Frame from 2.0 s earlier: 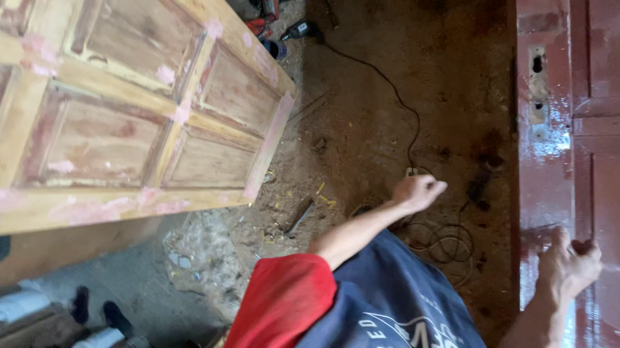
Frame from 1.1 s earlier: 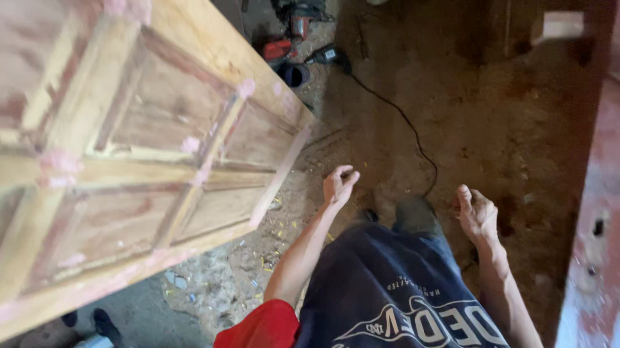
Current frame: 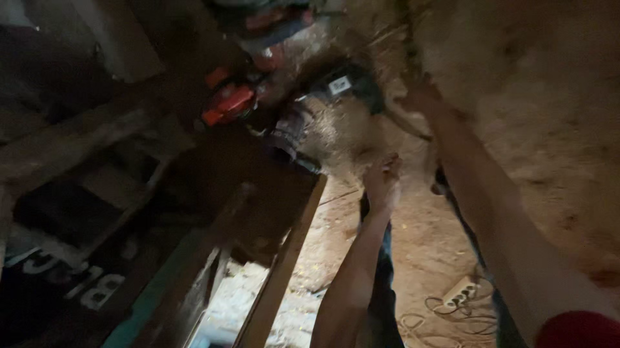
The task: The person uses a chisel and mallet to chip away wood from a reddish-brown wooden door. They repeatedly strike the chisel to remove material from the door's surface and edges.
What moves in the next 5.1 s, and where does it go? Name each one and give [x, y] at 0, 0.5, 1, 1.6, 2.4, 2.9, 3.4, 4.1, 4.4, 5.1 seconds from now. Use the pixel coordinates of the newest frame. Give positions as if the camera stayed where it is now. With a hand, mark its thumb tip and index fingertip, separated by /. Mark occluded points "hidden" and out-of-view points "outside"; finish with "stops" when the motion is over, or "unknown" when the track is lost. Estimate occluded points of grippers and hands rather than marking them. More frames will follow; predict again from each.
chisel with a pale metal-capped handle: [411, 53] [361, 91] [318, 124] [467, 91] outside outside outside outside outside outside
left hand: [400, 160]/[398, 159] [400, 193]/[398, 166] [339, 138]/[330, 125] [482, 158]/[496, 154] outside outside outside outside outside outside
right hand: [391, 99]/[397, 80] [416, 179]/[422, 182] outside [463, 347]/[499, 343] outside outside outside outside outside outside

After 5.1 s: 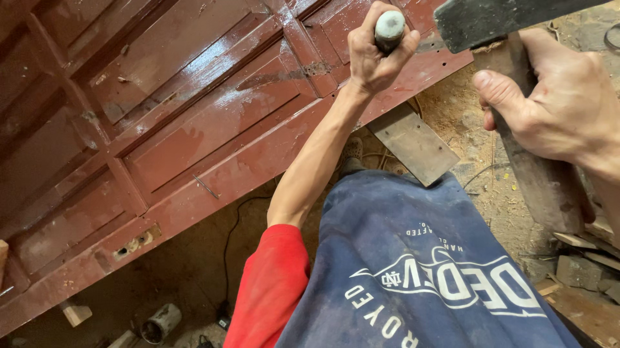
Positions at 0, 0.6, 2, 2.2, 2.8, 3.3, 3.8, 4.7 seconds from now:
chisel with a pale metal-capped handle: [388, 37] [397, 26] [371, 37] [372, 20] [380, 28] [386, 34] [299, 37] outside
hatchet with a thick wooden handle: [523, 102] [513, 102] [527, 75] [542, 70] [532, 77] [533, 72] [516, 74] [528, 72]
left hand: [415, 30]/[405, 22] [418, 30]/[410, 13] [400, 25]/[391, 27] [393, 20]/[383, 5] [417, 19]/[391, 13] [422, 20]/[394, 17] outside/[304, 7] outside
right hand: [477, 73]/[490, 66] [466, 83]/[486, 71] [464, 54]/[491, 18] [494, 36]/[509, 17] [482, 63]/[513, 57] [474, 60]/[499, 30] [478, 51]/[489, 37] [497, 50]/[503, 40]

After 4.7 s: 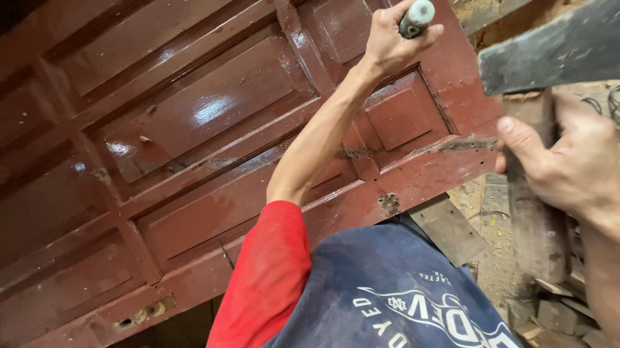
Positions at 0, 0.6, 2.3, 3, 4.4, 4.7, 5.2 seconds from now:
chisel with a pale metal-capped handle: [413, 25] [383, 29] [342, 18] outside outside stops
hatchet with a thick wooden handle: [536, 145] [497, 108] [467, 97] outside outside outside outside
left hand: [439, 28]/[426, 23] [410, 30]/[401, 27] [374, 4]/[356, 4] outside outside outside outside
right hand: [509, 123]/[512, 114] [454, 80]/[473, 58] [426, 68]/[444, 38] outside outside outside outside

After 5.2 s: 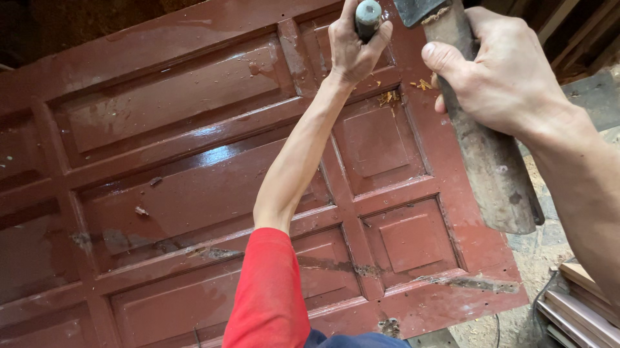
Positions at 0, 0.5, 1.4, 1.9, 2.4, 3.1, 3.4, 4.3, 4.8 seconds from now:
chisel with a pale metal-capped handle: [367, 24] [365, 47] [487, 205] [478, 235] [445, 217] [439, 238] [441, 244] [440, 229] [428, 192]
hatchet with a thick wooden handle: [473, 97] [448, 107] outside outside outside outside outside outside [529, 341]
left hand: [389, 21]/[376, 4] [386, 31]/[369, 15] [520, 223]/[503, 204] [500, 251]/[490, 231] [467, 231]/[470, 212] [475, 254]/[458, 236] [471, 258]/[459, 245] [472, 246]/[465, 228] [470, 192]/[447, 185]
right hand: [428, 48]/[439, 51] [400, 72]/[418, 70] [530, 346]/[528, 342] outside outside/[533, 332] outside/[503, 342] outside/[497, 346] [470, 332]/[506, 315] [512, 304]/[511, 310]

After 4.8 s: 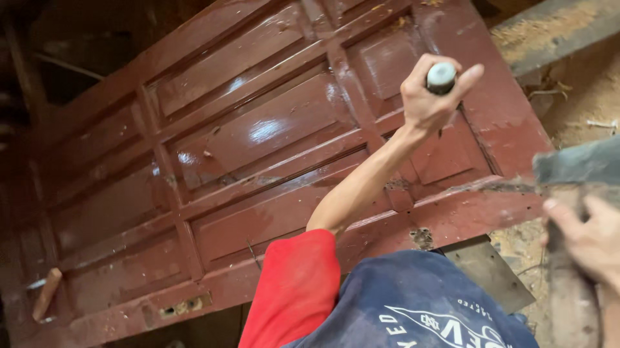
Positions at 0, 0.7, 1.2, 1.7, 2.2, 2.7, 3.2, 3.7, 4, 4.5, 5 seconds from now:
chisel with a pale metal-capped handle: [441, 85] [439, 119] [545, 102] [482, 95] [454, 134] [382, 209] [320, 299] [205, 328] [130, 285] [117, 228] [121, 223]
hatchet with a thick wooden handle: [573, 237] [550, 228] outside outside outside [483, 158] [384, 194] [296, 215] [241, 234] [204, 228] [168, 231]
left hand: [473, 73]/[456, 77] [460, 97]/[446, 102] [561, 106]/[544, 95] [501, 95]/[477, 90] [466, 105]/[463, 96] [392, 196]/[372, 205] [319, 283]/[304, 290] [201, 312]/[196, 320] [121, 269]/[120, 275] [119, 217]/[122, 220] [127, 214]/[127, 217]
right hand: [550, 204]/[552, 215] [524, 201]/[530, 205] [596, 186]/[597, 189] outside [596, 122]/[599, 123] [459, 170]/[451, 156] [370, 209]/[361, 194] [284, 230]/[281, 216] [226, 244]/[228, 228] [191, 236]/[196, 226] [158, 240]/[163, 228]

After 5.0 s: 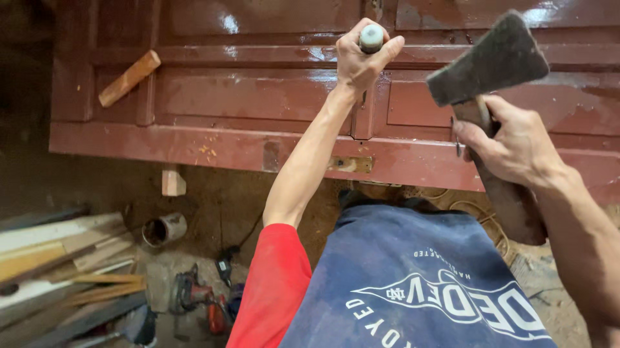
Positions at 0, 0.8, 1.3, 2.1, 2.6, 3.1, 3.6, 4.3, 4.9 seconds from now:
chisel with a pale metal-capped handle: [370, 45] [357, 55] [381, 48] [388, 47] [393, 47] [374, 56] [273, 127] [100, 142] [58, 80]
hatchet with a thick wooden handle: [494, 126] [459, 83] [492, 109] [475, 100] [482, 96] [473, 117] [424, 178] [282, 147] [107, 142]
left hand: [400, 37]/[387, 42] [383, 53]/[380, 48] [411, 49]/[402, 43] [412, 49]/[400, 35] [417, 48]/[403, 37] [389, 45]/[380, 35] [282, 109]/[275, 113] [107, 127]/[104, 131] [68, 73]/[66, 78]
right hand: [460, 127]/[464, 110] [426, 75]/[442, 52] [455, 94]/[477, 70] [432, 90]/[452, 73] [442, 82]/[461, 65] [437, 96]/[454, 82] [391, 160]/[396, 155] [259, 140]/[267, 139] [89, 139]/[107, 128]

